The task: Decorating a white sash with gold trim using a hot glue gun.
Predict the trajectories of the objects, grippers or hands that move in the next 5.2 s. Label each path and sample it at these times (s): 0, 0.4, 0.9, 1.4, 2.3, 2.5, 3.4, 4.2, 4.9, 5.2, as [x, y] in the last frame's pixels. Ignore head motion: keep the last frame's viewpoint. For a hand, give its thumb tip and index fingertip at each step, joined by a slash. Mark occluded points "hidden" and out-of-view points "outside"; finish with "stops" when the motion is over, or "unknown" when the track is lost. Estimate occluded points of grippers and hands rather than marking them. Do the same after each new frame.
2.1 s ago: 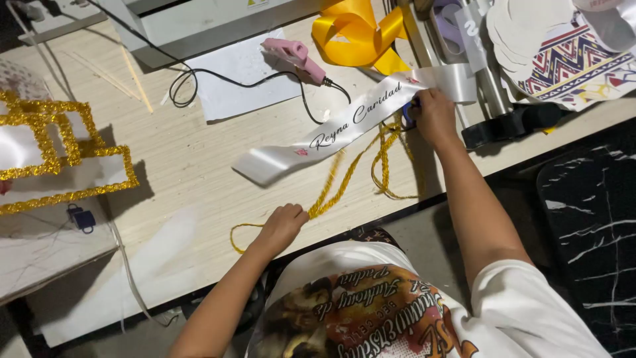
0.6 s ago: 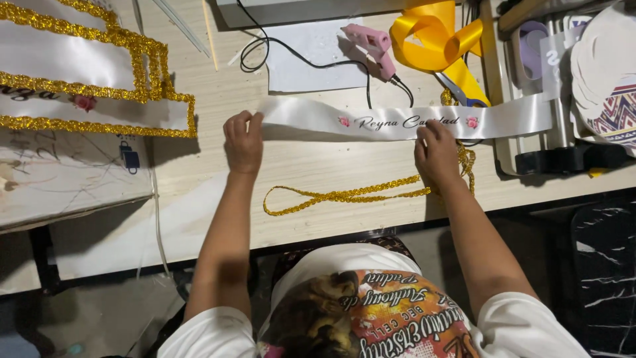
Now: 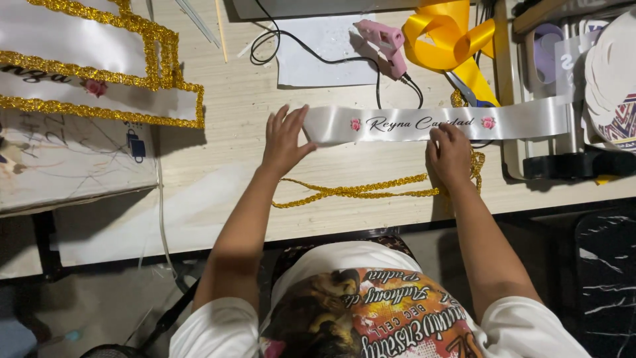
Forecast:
pink hot glue gun: [386, 42] [386, 42] [386, 42] [386, 42] [388, 32] [378, 25] [397, 21] stops
left hand: [317, 148]/[306, 106] [290, 114]/[305, 95] [268, 130]/[279, 119] [274, 128]/[276, 120] [279, 127]/[277, 116] [282, 127]/[278, 115] [282, 127]/[275, 111] [280, 138]/[275, 114] [285, 121]/[280, 107] [285, 123]/[280, 107]
right hand: [430, 142]/[434, 130] [433, 143]/[437, 130] [398, 147]/[397, 140] [433, 141]/[427, 150] [391, 48]/[401, 36] [383, 43]/[390, 28] [431, 10]/outside [247, 43]/[254, 40] [450, 25]/[458, 15] [438, 22]/[435, 19]

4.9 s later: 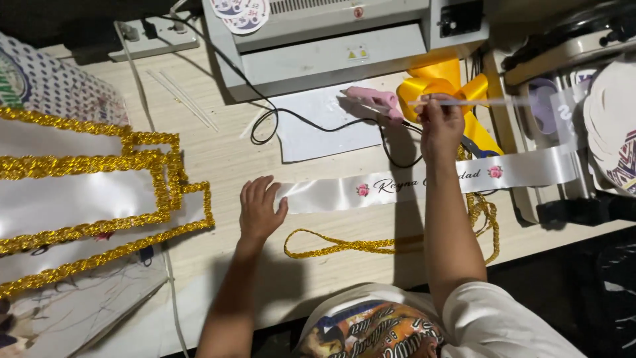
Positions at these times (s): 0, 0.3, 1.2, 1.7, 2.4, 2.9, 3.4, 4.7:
pink hot glue gun: [380, 101] [380, 101] [380, 101] [380, 101] [379, 113] [346, 180] [369, 148] [314, 185]
long translucent glue stick: [469, 102] [459, 103] [446, 111] [451, 107] [439, 134] [354, 180] [392, 143] [325, 174]
left hand: [283, 197]/[277, 184] [284, 198]/[277, 185] [283, 197]/[277, 184] [283, 197]/[277, 184] [280, 203]/[275, 186] [269, 203]/[280, 186] [272, 195]/[279, 187] [268, 200]/[272, 194]
right hand: [429, 102]/[434, 93] [417, 99]/[413, 95] [399, 99]/[403, 99] [408, 96]/[409, 98] [382, 127]/[381, 119] [353, 188]/[346, 182] [379, 154]/[370, 147] [326, 192]/[322, 185]

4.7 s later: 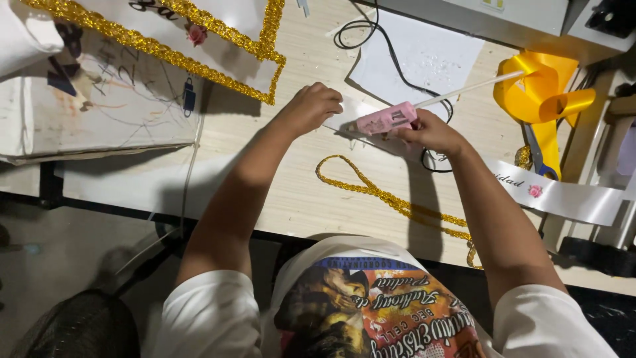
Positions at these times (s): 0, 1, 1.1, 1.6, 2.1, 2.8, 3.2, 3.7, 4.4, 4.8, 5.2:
pink hot glue gun: [390, 120] [347, 107] [344, 107] [341, 106] [342, 105] [340, 106] [345, 109] [360, 116] [379, 124] [415, 118] [472, 87]
long translucent glue stick: [467, 88] [417, 64] [415, 62] [404, 59] [397, 43] [403, 57] [411, 62] [428, 73] [458, 92] [495, 90] [564, 105]
left hand: [333, 116]/[339, 113] [326, 109]/[337, 101] [327, 109]/[337, 99] [325, 109]/[337, 98] [326, 109]/[336, 97] [325, 108]/[337, 98] [327, 109]/[336, 98] [327, 109]/[336, 96] [325, 105]/[337, 95] [325, 106]/[336, 97] [330, 101]/[337, 101]
right hand: [396, 134]/[392, 127] [355, 122]/[360, 113] [353, 121]/[358, 111] [351, 121]/[355, 108] [352, 120]/[358, 107] [349, 122]/[355, 109] [355, 123]/[361, 112] [368, 128]/[373, 118] [388, 135]/[391, 126] [418, 133]/[416, 128] [462, 104]/[464, 99]

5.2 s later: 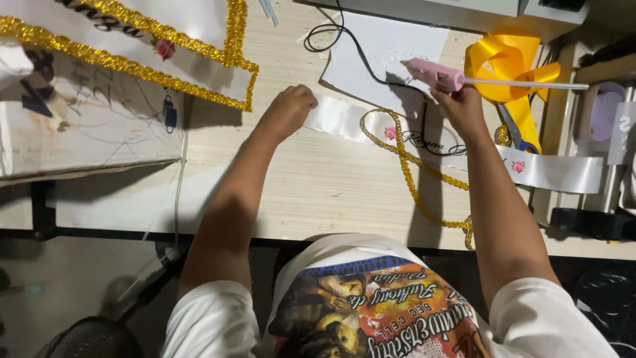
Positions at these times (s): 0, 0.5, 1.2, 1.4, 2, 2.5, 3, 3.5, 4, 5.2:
length of gold braided trim: [417, 167] [417, 167] [426, 175] [435, 180] [413, 200] [404, 182] [418, 164] [430, 170] [434, 168] [437, 172]
pink hot glue gun: [437, 77] [448, 72] [456, 71] stops
left hand: [305, 107]/[312, 105] [356, 118]/[351, 109] [406, 155]/[407, 153] [415, 182]/[422, 179] [407, 222]/[388, 196] [342, 167]/[343, 164] [349, 167]/[361, 151] [359, 168]/[357, 161] [328, 162]/[336, 157] [313, 124]/[310, 119]
right hand: [434, 94]/[435, 89] [435, 91]/[440, 82] [436, 179]/[442, 174] [470, 181]/[471, 177] [415, 191]/[409, 174] [359, 155]/[356, 152] [369, 166]/[366, 160] [374, 157]/[374, 151] [374, 168]/[386, 160] [361, 137]/[363, 141]

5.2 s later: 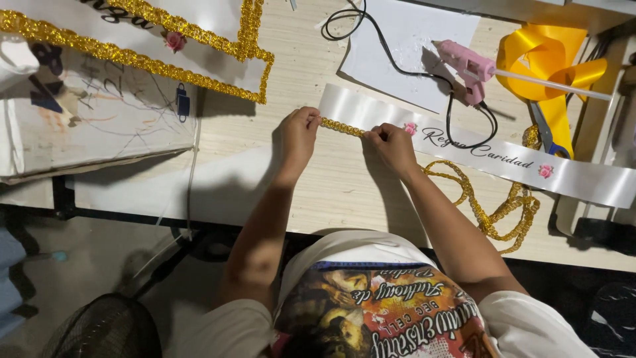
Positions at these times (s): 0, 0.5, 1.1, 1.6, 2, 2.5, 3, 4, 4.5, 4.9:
left hand: [320, 118]/[317, 112] [309, 115]/[306, 109] [341, 145]/[342, 125] [341, 145]/[341, 125] [343, 147]/[345, 128] [344, 146]/[345, 128] [341, 144]/[340, 126] [339, 147]/[333, 127] [315, 136]/[312, 130] [339, 145]/[337, 126]
right hand: [369, 133]/[371, 137] [367, 135]/[375, 139] [369, 135]/[378, 141] [369, 133]/[378, 137] [369, 132]/[378, 134] [360, 150]/[357, 130] [356, 154]/[356, 131] stops

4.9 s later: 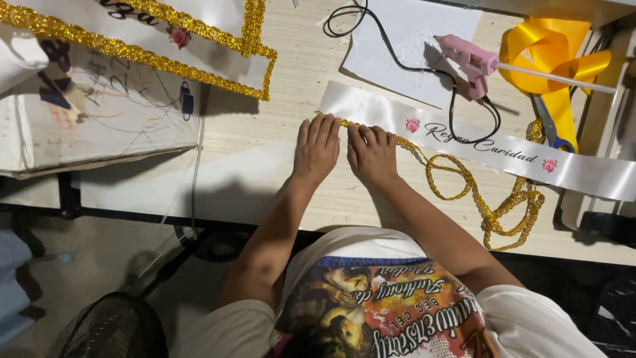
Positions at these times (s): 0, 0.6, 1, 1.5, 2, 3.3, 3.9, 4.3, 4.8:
white satin sash printed Reyna Caridad: [480, 145] [480, 145] [480, 145] [480, 145] [480, 145] [452, 139] [425, 131] stops
length of gold braided trim: [453, 163] [454, 163] [451, 163] [448, 161] [450, 161] [455, 171] [457, 165] [469, 164] [469, 165]
left hand: [338, 138]/[336, 118] [342, 140]/[343, 120] [340, 139]/[341, 122] [339, 140]/[339, 122] [335, 140]/[338, 123] [294, 98]/[287, 95] [257, 83]/[253, 87] [232, 101]/[235, 103] [314, 122]/[314, 108]
right hand: [351, 146]/[352, 124] [360, 147]/[362, 126] [357, 149]/[359, 127] [357, 147]/[358, 125] [356, 146]/[358, 126] [402, 156]/[414, 145] [414, 153]/[414, 146] [418, 149]/[424, 140] [420, 151]/[420, 144]

